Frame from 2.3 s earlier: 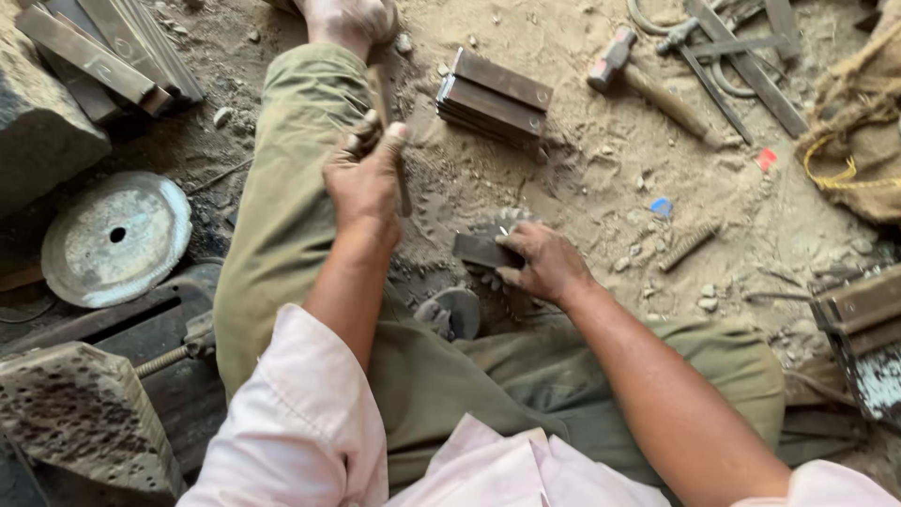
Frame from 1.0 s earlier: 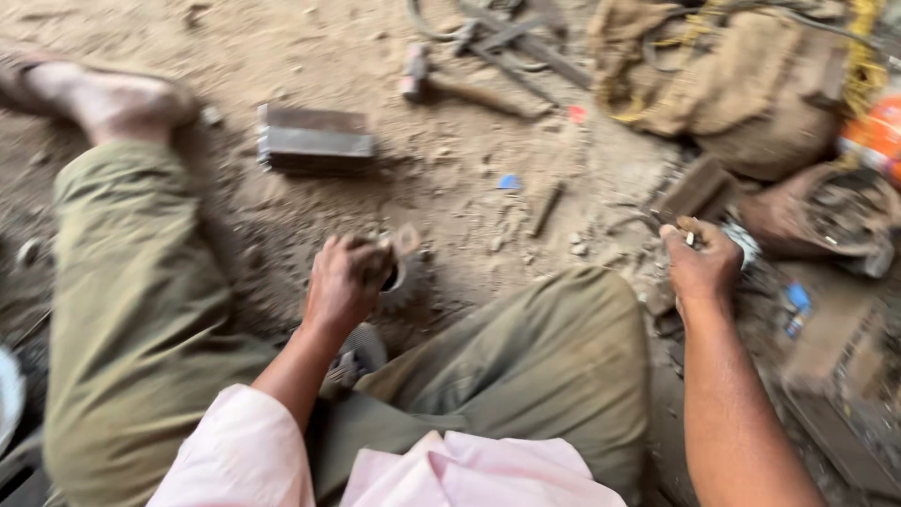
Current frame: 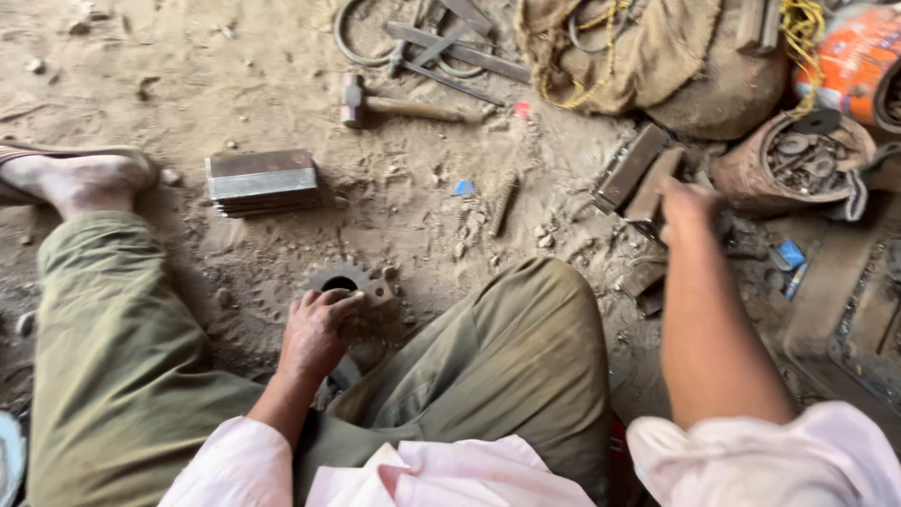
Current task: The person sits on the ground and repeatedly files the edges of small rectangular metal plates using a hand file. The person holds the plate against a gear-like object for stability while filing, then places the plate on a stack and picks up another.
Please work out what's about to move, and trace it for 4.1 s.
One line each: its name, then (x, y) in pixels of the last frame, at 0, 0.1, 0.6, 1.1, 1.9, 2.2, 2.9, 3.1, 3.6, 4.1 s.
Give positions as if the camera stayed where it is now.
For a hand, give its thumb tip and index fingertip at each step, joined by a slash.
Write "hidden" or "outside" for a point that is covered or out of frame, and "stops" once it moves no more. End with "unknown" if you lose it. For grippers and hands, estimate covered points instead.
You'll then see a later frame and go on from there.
metal template plate with a hole: (348, 301) (343, 301) (257, 279) (149, 325) (169, 308) (233, 315) (327, 323) stops
small white chalk stick: hidden hidden hidden (339, 271) (335, 298) (333, 308) hidden hidden hidden hidden
brown rectangular steel plate: (655, 186) (656, 187) (415, 233) (317, 317) (316, 314) (321, 332) (325, 331) (322, 331) (314, 330) (312, 331)
left hand: (355, 317)/(361, 293) (351, 316)/(359, 294) (270, 295)/(258, 277) (159, 338)/(143, 316) (181, 321)/(166, 301) (247, 327)/(237, 307) (308, 349)/(317, 294) (307, 347)/(312, 293) (275, 368)/(241, 326) (270, 366)/(242, 325)
right hand: (661, 188)/(665, 190) (668, 193)/(672, 193) (427, 238)/(423, 223) (351, 283)/(346, 281) (342, 313)/(342, 307) (343, 338)/(338, 322) (380, 312)/(367, 291) (379, 311)/(370, 291) (389, 315)/(384, 296) (384, 312)/(378, 302)

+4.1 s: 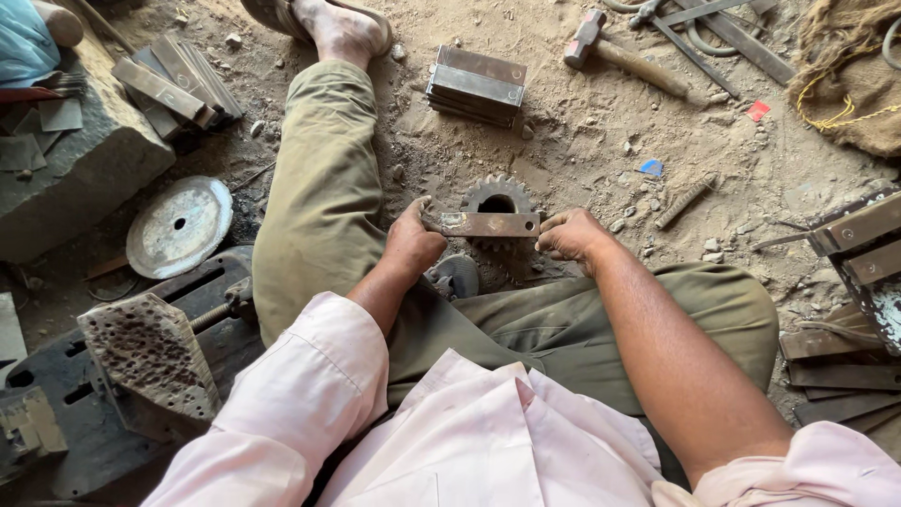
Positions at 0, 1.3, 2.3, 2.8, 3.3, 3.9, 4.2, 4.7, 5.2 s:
left hand: (434, 239)/(425, 195) (468, 241)/(467, 210) (437, 236)/(420, 199) (447, 237)/(425, 200) (473, 232)/(491, 183) (475, 231)/(493, 185) (475, 230)/(495, 187) (493, 236)/(506, 227) (493, 231)/(507, 224)
right hand: (538, 246)/(534, 235) (532, 238)/(534, 222) (538, 248)/(533, 231) (535, 246)/(533, 232) (535, 238)/(536, 217) (532, 240)/(535, 218) (547, 224)/(535, 210) (537, 232)/(539, 229) (534, 224)/(536, 224)

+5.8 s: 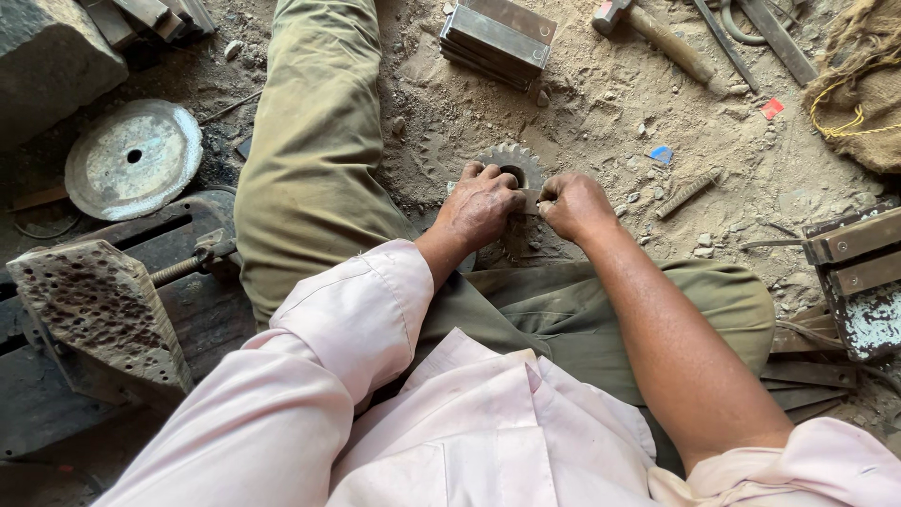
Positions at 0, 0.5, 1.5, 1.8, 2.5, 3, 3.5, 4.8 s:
metal template plate with a hole: (497, 197) (499, 198) (501, 199) (502, 198) (503, 197) (503, 197) (503, 197) (408, 67)
small white chalk stick: hidden hidden (564, 203) (558, 209) (549, 205) (548, 205) (549, 205) (506, 175)
left hand: (503, 208)/(520, 205) (505, 208)/(520, 206) (501, 208)/(519, 208) (504, 210)/(523, 208) (507, 209)/(524, 208) (507, 209)/(524, 209) (508, 207)/(525, 207) (422, 89)/(408, 68)
right hand: (544, 210)/(541, 203) (557, 196)/(551, 209) (562, 207)/(561, 210) (558, 217)/(564, 210) (547, 208)/(553, 212) (547, 209)/(553, 212) (548, 208)/(554, 211) (506, 219)/(502, 188)

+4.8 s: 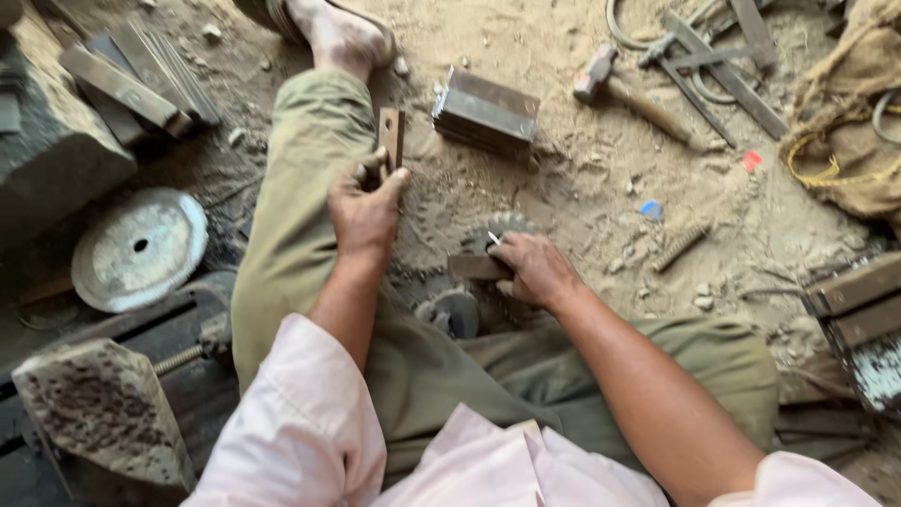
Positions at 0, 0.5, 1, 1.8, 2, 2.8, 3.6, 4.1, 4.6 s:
metal template plate with a hole: (390, 149) (398, 136) (408, 130) (451, 202) (454, 232) (426, 246) (445, 228) (490, 254) (491, 254)
small white chalk stick: (494, 238) (521, 82) (487, 46) hidden hidden hidden (490, 235) (559, 233) (539, 236)
brown rectangular steel plate: (490, 268) (511, 101) (482, 78) stops
brown rectangular steel plate: (869, 321) (869, 321) (869, 321) (869, 321) (869, 321) hidden (485, 255) hidden hidden
left hand: (405, 168)/(390, 149) (414, 150)/(397, 133) (424, 150)/(409, 131) (461, 205)/(454, 186) (464, 234)/(459, 213) (436, 249)/(426, 227) (451, 251)/(445, 230) (490, 271)/(508, 261) (473, 265)/(497, 222)
right hand: (498, 282)/(490, 251) (512, 133)/(511, 111) (484, 99)/(483, 69) (863, 299)/(882, 313) (888, 323)/outside unknown

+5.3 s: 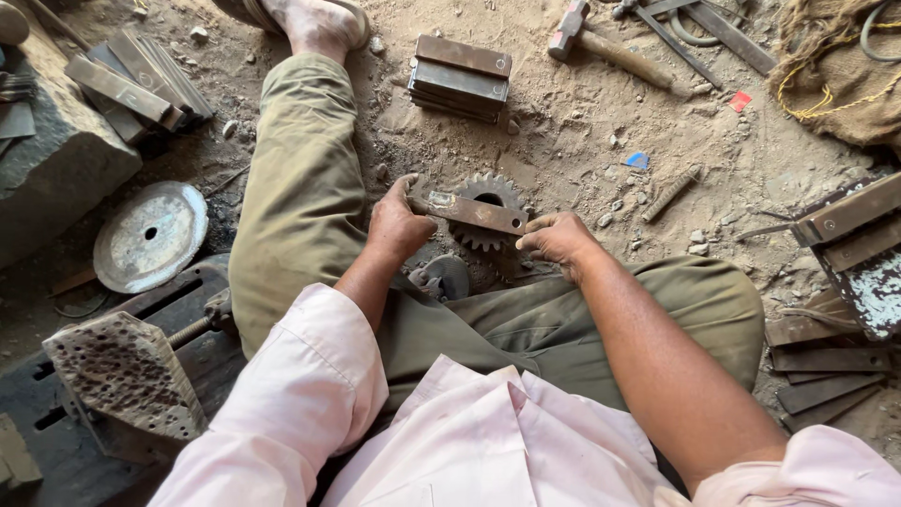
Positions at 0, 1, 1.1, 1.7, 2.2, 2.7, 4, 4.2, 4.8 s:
left hand: (426, 223)/(415, 175) (457, 227)/(464, 197) (458, 228)/(464, 197) (461, 231)/(469, 195) (446, 221)/(423, 166) (430, 225)/(412, 181) (455, 227)/(464, 188) (465, 221)/(470, 195) (466, 225)/(475, 191)
right hand: (520, 247)/(524, 233) (514, 244)/(524, 216) (514, 245)/(523, 216) (518, 245)/(526, 218) (514, 256)/(525, 224) (512, 260)/(514, 225) (524, 239)/(535, 205) stops

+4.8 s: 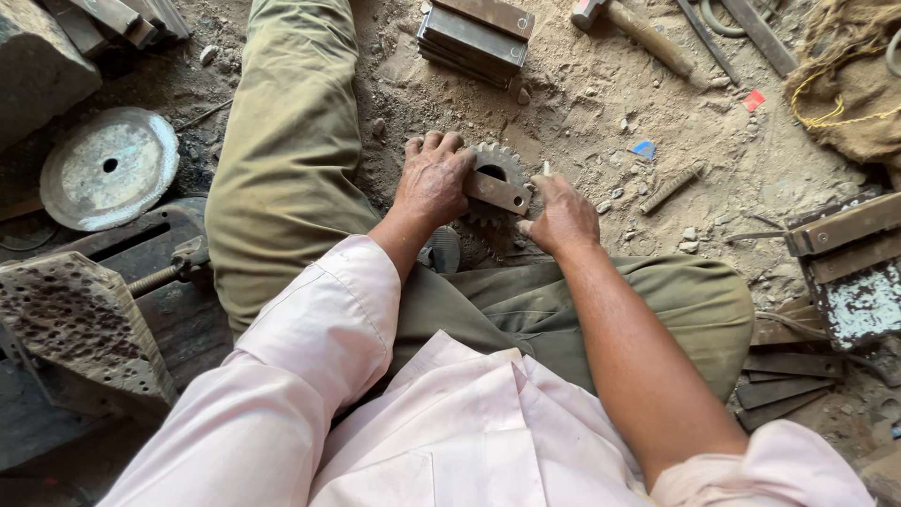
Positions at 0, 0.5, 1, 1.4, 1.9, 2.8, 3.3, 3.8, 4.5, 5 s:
metal template plate with a hole: (483, 186) (480, 185) (479, 183) (479, 182) (479, 182) (484, 184) (481, 183) (484, 184) (487, 185) (439, 41)
small white chalk stick: (546, 169) (528, 205) (524, 202) (523, 203) hidden hidden (526, 201) (526, 200) (579, 174) (553, 131)
brown rectangular steel plate: hidden hidden hidden hidden hidden hidden hidden hidden (488, 194) (483, 170)
left hand: (460, 199)/(475, 164) (486, 200)/(504, 192) (484, 203)/(502, 196) (485, 200)/(503, 195) (487, 199)/(506, 194) (490, 203)/(510, 197) (486, 201)/(508, 195) (488, 200)/(510, 195) (485, 198)/(512, 192) (442, 78)/(435, 52)
right hand: (523, 224)/(533, 193) (531, 211)/(531, 208) (522, 205)/(527, 205) (523, 206)/(524, 204) (529, 199)/(524, 197) (524, 205)/(527, 210) (528, 205)/(537, 208) (525, 200)/(535, 204) (583, 175)/(583, 176) (531, 170)/(541, 149)

